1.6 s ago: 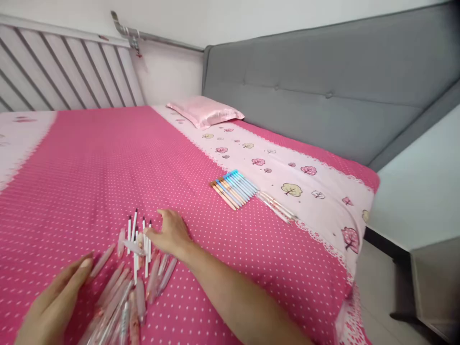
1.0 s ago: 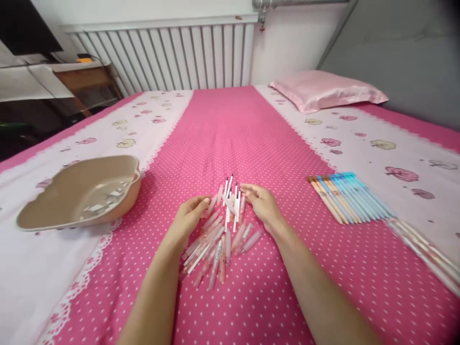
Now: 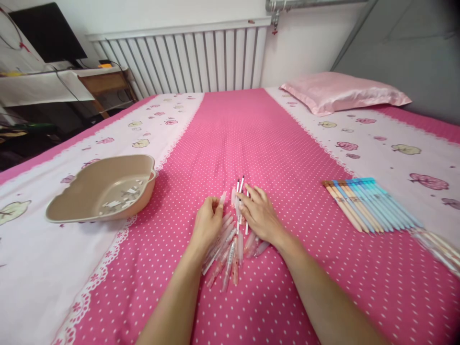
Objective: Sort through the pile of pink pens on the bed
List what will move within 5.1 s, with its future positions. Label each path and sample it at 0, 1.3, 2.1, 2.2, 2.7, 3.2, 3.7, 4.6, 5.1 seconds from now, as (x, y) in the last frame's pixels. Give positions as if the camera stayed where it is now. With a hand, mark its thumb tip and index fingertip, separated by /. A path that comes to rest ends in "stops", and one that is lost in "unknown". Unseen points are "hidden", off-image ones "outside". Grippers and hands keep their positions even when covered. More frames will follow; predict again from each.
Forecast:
white pen refill: (241, 186) (242, 188) (247, 188) (247, 188) (243, 189) (258, 177) (241, 213) (266, 182) (263, 184)
left hand: (222, 204)/(222, 206) (226, 206)/(227, 206) (225, 206)/(227, 205) (226, 205)/(227, 205) (225, 206)/(227, 206) (223, 205)/(225, 205) (224, 205)/(226, 205) (224, 201)/(224, 199) (227, 203)/(230, 199)
right hand: (241, 204)/(238, 192) (235, 210)/(234, 198) (242, 201)/(244, 202) (242, 202)/(243, 197) (243, 202)/(240, 195) (257, 186)/(254, 176) (245, 211)/(236, 212) (277, 171)/(268, 164) (279, 174)/(278, 159)

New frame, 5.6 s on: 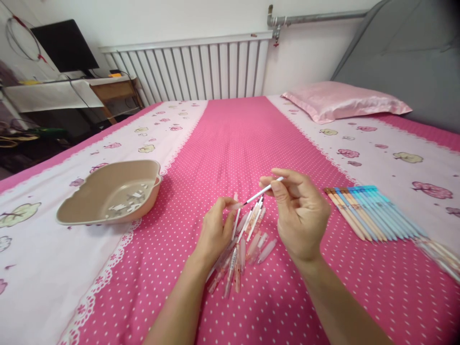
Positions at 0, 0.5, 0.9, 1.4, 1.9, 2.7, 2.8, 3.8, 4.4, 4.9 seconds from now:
translucent pink pen grip section: (234, 207) (236, 209) (225, 198) (211, 202) (213, 202) (213, 202) (213, 202) (212, 202) (207, 201) (207, 200)
white pen refill: (262, 192) (244, 197) (223, 185) (211, 189) (211, 190) (211, 189) (211, 189) (211, 189) (205, 188) (206, 189)
left hand: (234, 209)/(236, 205) (240, 211)/(244, 204) (228, 205)/(231, 197) (214, 208)/(218, 203) (215, 209)/(218, 202) (216, 208)/(219, 203) (216, 208)/(219, 204) (214, 209)/(217, 203) (210, 206)/(212, 201) (211, 208)/(213, 202)
right hand: (276, 184)/(275, 172) (255, 193)/(247, 178) (263, 190)/(262, 169) (256, 214)/(256, 207) (265, 216)/(255, 211) (247, 221)/(242, 218) (247, 221)/(243, 218) (232, 257)/(228, 251) (245, 221)/(237, 219) (230, 233)/(216, 232)

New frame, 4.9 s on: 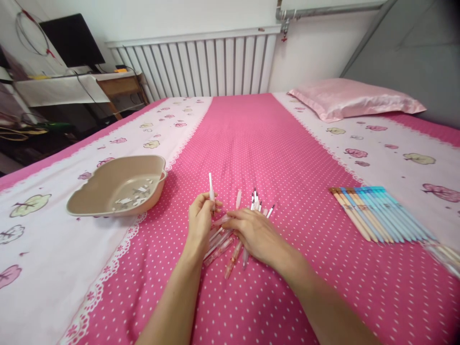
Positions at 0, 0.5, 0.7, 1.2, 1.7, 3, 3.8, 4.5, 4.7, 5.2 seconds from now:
translucent pink pen grip section: (212, 196) (212, 196) (212, 196) (212, 196) (213, 196) (214, 196) (232, 203) (238, 209) stops
white pen refill: (211, 184) (211, 184) (210, 184) (210, 183) (212, 184) (213, 185) (240, 192) (248, 201) stops
pink patterned pen barrel: (225, 218) (226, 217) (227, 216) (241, 208) (264, 193) (247, 207) (267, 182) (270, 179) (268, 180) (262, 183)
left hand: (215, 203)/(217, 198) (215, 202)/(217, 197) (215, 202)/(217, 197) (215, 202)/(217, 197) (216, 202)/(218, 197) (217, 202)/(219, 197) (234, 208)/(238, 205) (239, 213)/(246, 214) (239, 213)/(245, 214) (239, 212)/(246, 208)
right hand: (234, 228)/(220, 227) (240, 220)/(237, 226) (242, 221)/(238, 222) (253, 202)/(245, 203) (277, 185)/(269, 184) (249, 215)/(255, 219) (261, 188)/(264, 185) (259, 187)/(263, 186) (256, 189)/(260, 188) (251, 195)/(254, 191)

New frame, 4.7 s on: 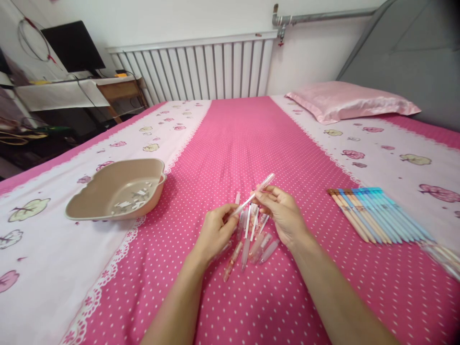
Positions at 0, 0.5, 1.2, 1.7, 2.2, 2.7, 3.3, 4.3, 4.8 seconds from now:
right hand: (254, 192)/(258, 190) (249, 198)/(252, 194) (247, 199)/(250, 194) (247, 199)/(251, 194) (247, 198)/(253, 198) (250, 196)/(250, 183) (247, 199)/(249, 194) (247, 198)/(250, 188) (247, 196)/(250, 193)

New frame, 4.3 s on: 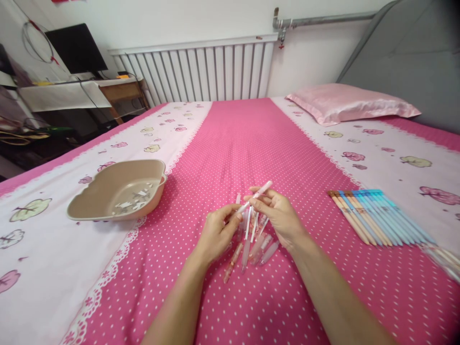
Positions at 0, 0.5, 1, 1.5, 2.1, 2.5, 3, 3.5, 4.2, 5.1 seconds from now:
right hand: (248, 199)/(250, 190) (248, 197)/(251, 194) (249, 198)/(249, 187) (249, 196)/(251, 192) (247, 198)/(249, 191) (248, 198)/(250, 192) (247, 200)/(247, 190) (245, 201)/(247, 196) (243, 203)/(244, 195) (242, 205)/(243, 196)

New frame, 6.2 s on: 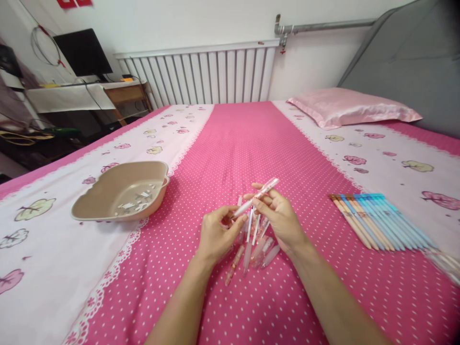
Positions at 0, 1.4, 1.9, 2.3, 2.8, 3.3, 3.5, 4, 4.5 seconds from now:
translucent pink pen grip section: (243, 208) (269, 202) (384, 280) outside outside outside outside outside outside
pink patterned pen barrel: (266, 189) (282, 174) (383, 249) outside outside outside outside outside outside
left hand: (245, 217)/(242, 211) (219, 203)/(222, 204) (170, 268)/(163, 251) (179, 281)/(166, 256) (183, 279)/(169, 259) stops
right hand: (251, 198)/(252, 186) (267, 191)/(261, 191) (390, 295)/(356, 272) outside outside outside outside outside outside

